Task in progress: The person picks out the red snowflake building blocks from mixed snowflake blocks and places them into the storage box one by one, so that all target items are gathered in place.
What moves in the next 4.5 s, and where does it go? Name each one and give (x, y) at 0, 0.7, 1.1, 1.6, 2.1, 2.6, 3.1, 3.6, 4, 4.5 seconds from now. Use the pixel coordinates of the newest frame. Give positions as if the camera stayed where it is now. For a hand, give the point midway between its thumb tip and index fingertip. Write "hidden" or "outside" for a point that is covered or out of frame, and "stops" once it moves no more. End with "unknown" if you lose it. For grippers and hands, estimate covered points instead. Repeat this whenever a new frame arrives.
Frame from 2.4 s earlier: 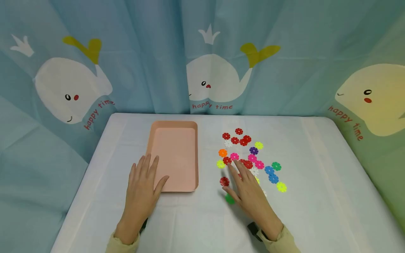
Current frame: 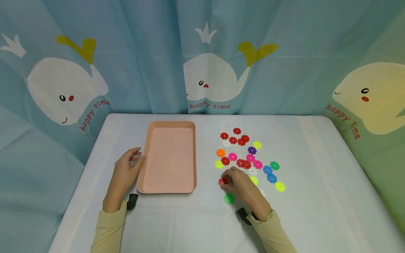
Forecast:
red snowflake block: (223, 182) (222, 182) (223, 182) (220, 180) (219, 179) (217, 177) (212, 172) (207, 168) (200, 167) (192, 166)
right hand: (229, 185) (230, 185) (230, 184) (227, 182) (226, 180) (225, 178) (221, 173) (216, 169) (209, 167) (201, 167)

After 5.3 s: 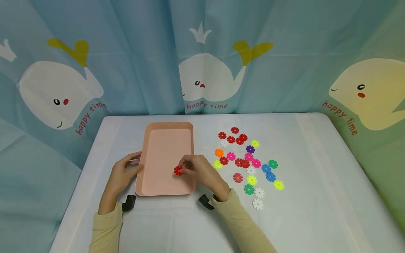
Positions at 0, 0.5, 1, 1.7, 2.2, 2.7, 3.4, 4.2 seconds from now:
red snowflake block: (178, 171) (173, 174) (171, 176) stops
right hand: (187, 171) (182, 174) (180, 176) (179, 176) (178, 176) (183, 174) (195, 170) (210, 169)

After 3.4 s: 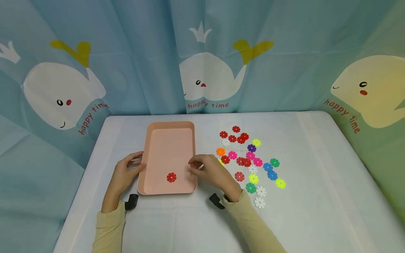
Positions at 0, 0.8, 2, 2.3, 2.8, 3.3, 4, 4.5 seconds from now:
right hand: (196, 169) (211, 168) (236, 167) (240, 168) (241, 171) (242, 174) (245, 178) (245, 178)

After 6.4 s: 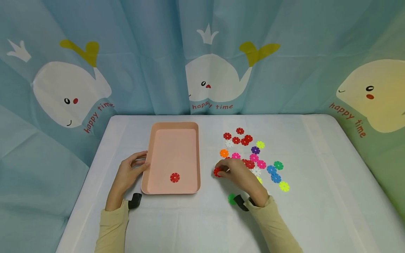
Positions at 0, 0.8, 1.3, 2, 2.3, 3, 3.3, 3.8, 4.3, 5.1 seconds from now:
red snowflake block: (217, 172) (209, 172) (203, 171) (195, 172) (192, 172) (185, 175) (184, 176) (182, 175) (181, 177) (181, 181)
right hand: (224, 175) (216, 174) (208, 174) (201, 174) (198, 175) (192, 177) (189, 178) (188, 177) (189, 178) (191, 173)

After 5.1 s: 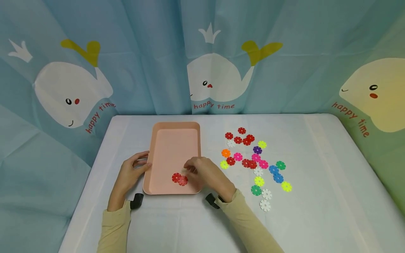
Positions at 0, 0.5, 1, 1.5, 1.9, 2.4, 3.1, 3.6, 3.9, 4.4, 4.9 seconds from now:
right hand: (193, 173) (199, 168) (206, 166) (215, 165) (222, 165) (227, 163) (232, 162) (235, 163) stops

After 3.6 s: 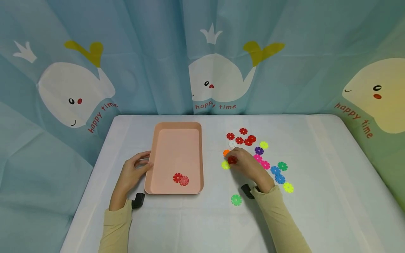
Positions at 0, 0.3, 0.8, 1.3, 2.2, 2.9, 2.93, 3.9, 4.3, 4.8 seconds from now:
red snowflake block: (232, 160) (233, 160) (233, 161) (234, 162) (226, 163) (219, 164) (219, 164) (208, 164) (203, 165) (196, 165)
right hand: (236, 163) (237, 163) (237, 164) (237, 166) (230, 167) (223, 168) (223, 168) (213, 167) (207, 168) (202, 169)

